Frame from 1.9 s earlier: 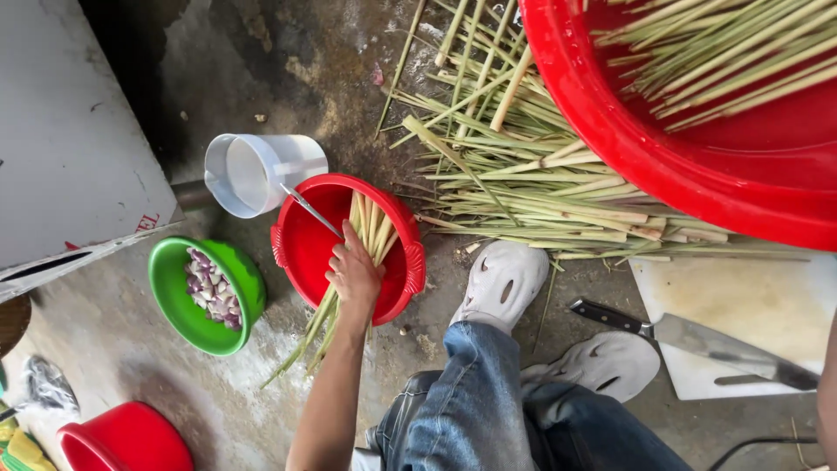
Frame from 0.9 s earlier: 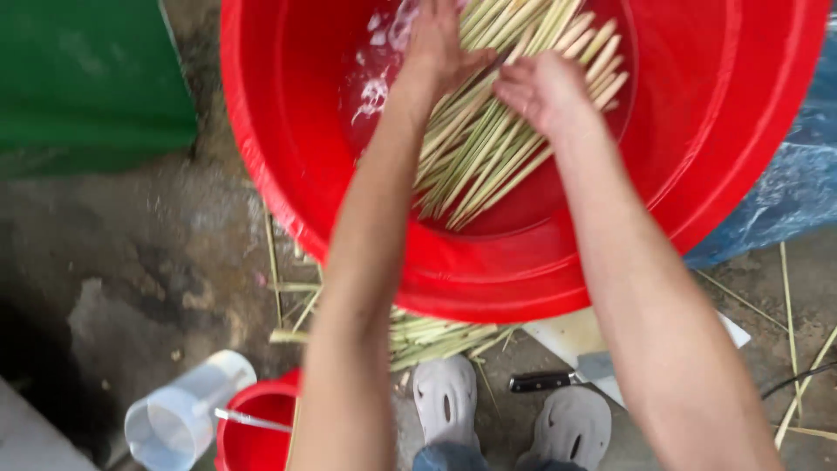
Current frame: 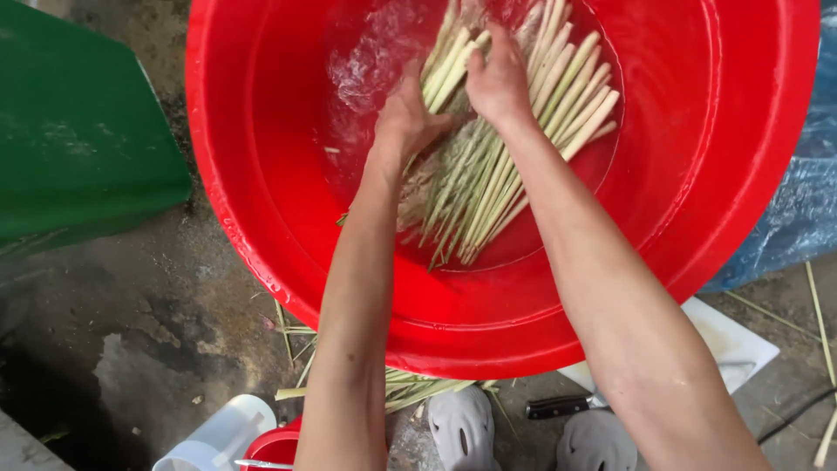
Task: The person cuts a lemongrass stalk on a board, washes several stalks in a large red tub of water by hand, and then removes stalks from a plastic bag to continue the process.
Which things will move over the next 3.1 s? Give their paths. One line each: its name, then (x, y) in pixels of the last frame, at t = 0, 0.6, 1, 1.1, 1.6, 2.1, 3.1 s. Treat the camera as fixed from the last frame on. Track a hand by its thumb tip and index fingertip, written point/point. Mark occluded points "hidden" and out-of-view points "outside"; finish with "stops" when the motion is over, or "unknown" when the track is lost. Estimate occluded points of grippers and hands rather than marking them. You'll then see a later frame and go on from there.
bunch of lemongrass stalks: (434, 94) (462, 108) (409, 109) (401, 86) (451, 108) (442, 103) (419, 124)
left hand: (452, 118)/(420, 69) (459, 108)/(452, 101) (436, 99)/(411, 72) (425, 78)/(399, 49) (470, 100)/(462, 75) (458, 92)/(440, 73) (434, 96)/(435, 44)
right hand: (470, 45)/(500, 2) (472, 50)/(517, 19) (504, 15)/(476, 15) (502, 20)/(480, 24) (462, 48)/(455, 69) (480, 45)/(460, 60) (504, 68)/(504, 75)

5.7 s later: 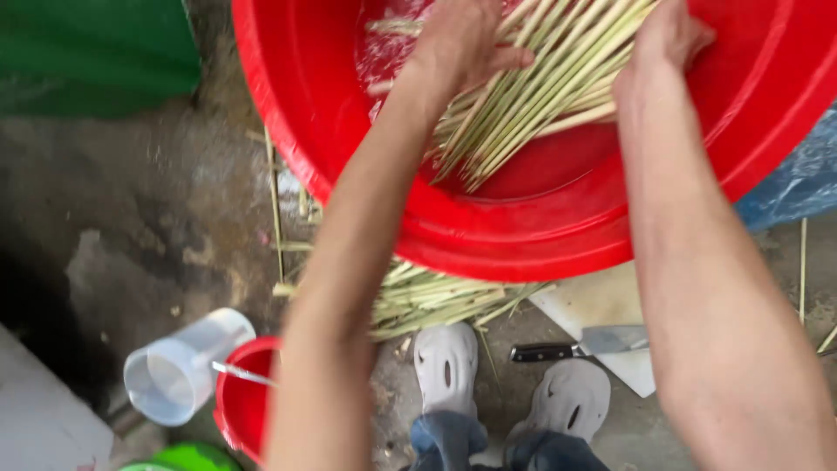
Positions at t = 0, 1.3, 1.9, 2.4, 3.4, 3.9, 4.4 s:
bunch of lemongrass stalks: hidden (477, 9) (435, 11) (492, 28) (460, 50) (265, 190) (275, 463)
bunch of lemongrass stalks: hidden hidden hidden hidden (563, 78) (557, 76) (478, 131)
right hand: outside/(687, 12) outside outside outside outside (444, 84)/(441, 73) (426, 108)/(433, 109)

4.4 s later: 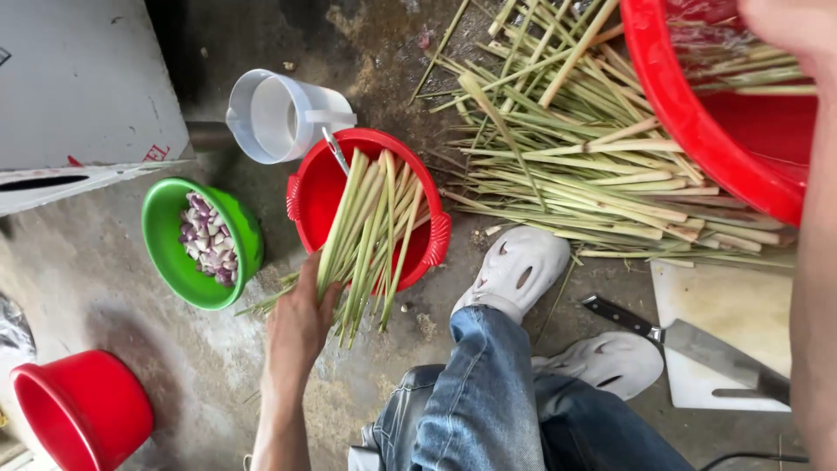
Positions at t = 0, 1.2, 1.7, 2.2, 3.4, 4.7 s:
bunch of lemongrass stalks: (340, 242) (353, 237) (348, 234) (357, 244) stops
bunch of lemongrass stalks: (752, 63) (760, 72) hidden hidden outside outside
left hand: (342, 276)/(322, 241) (375, 242)/(372, 195) (362, 259)/(386, 217) (408, 211)/(427, 192) outside outside
right hand: outside/(722, 7) (771, 19)/(772, 32) unknown

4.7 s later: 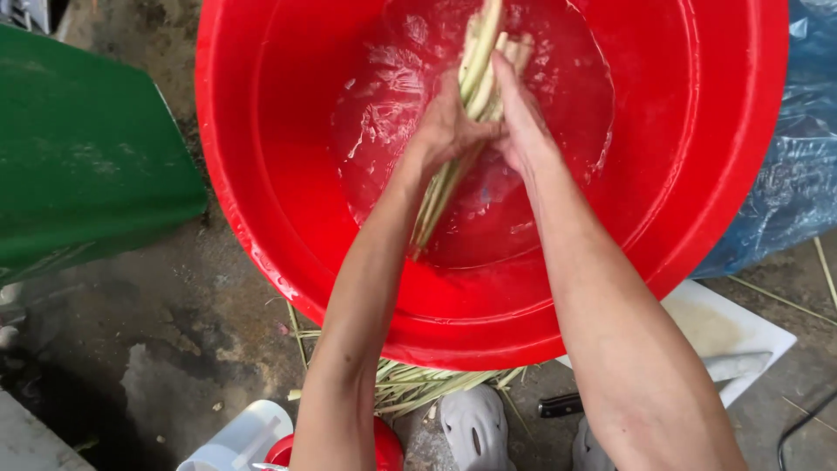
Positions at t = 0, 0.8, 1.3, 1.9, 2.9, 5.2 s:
bunch of lemongrass stalks: (464, 118) (455, 122) (481, 101) (355, 97) (333, 167) hidden
left hand: (499, 125)/(470, 77) (487, 123)/(462, 69) (485, 113)/(447, 87) (436, 73)/(439, 35) (304, 190)/(311, 148) unknown
right hand: (496, 60)/(479, 73) (539, 48)/(485, 67) (530, 59)/(500, 64) (445, 5)/outside (403, 111)/(382, 113) (402, 184)/(409, 176)

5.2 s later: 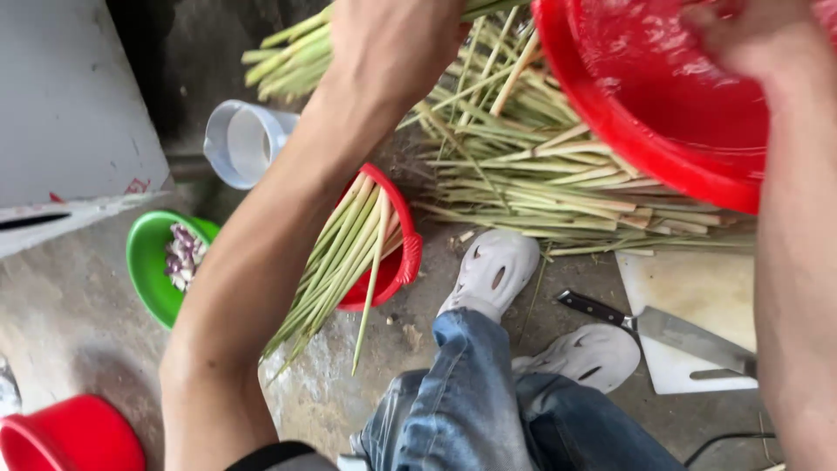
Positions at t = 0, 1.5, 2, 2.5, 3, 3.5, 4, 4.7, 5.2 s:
bunch of lemongrass stalks: hidden (319, 298) (330, 278) (312, 293) (342, 274) stops
right hand: (707, 14)/(716, 13) (310, 287)/(324, 283) (337, 286)/(327, 292) (319, 318)/(308, 325) (326, 291)/(333, 313) (661, 306)/(643, 294) outside outside outside

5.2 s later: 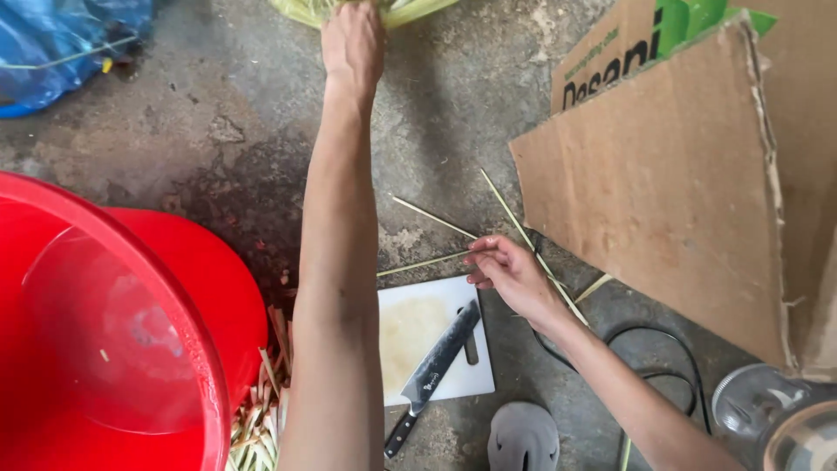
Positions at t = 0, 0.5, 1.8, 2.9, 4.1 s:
yellow plastic bag of lemongrass: (366, 10) (381, 171) (377, 234) (349, 227) (351, 243)
left hand: (379, 25)/(371, 17) (414, 288)/(412, 263) (337, 301)/(347, 297) (335, 306)/(312, 291) (323, 301)/(314, 291)
right hand: (481, 256)/(472, 250) (399, 261)/(397, 232) (372, 332)/(363, 309) (339, 279)/(340, 274) (319, 316)/(317, 293)

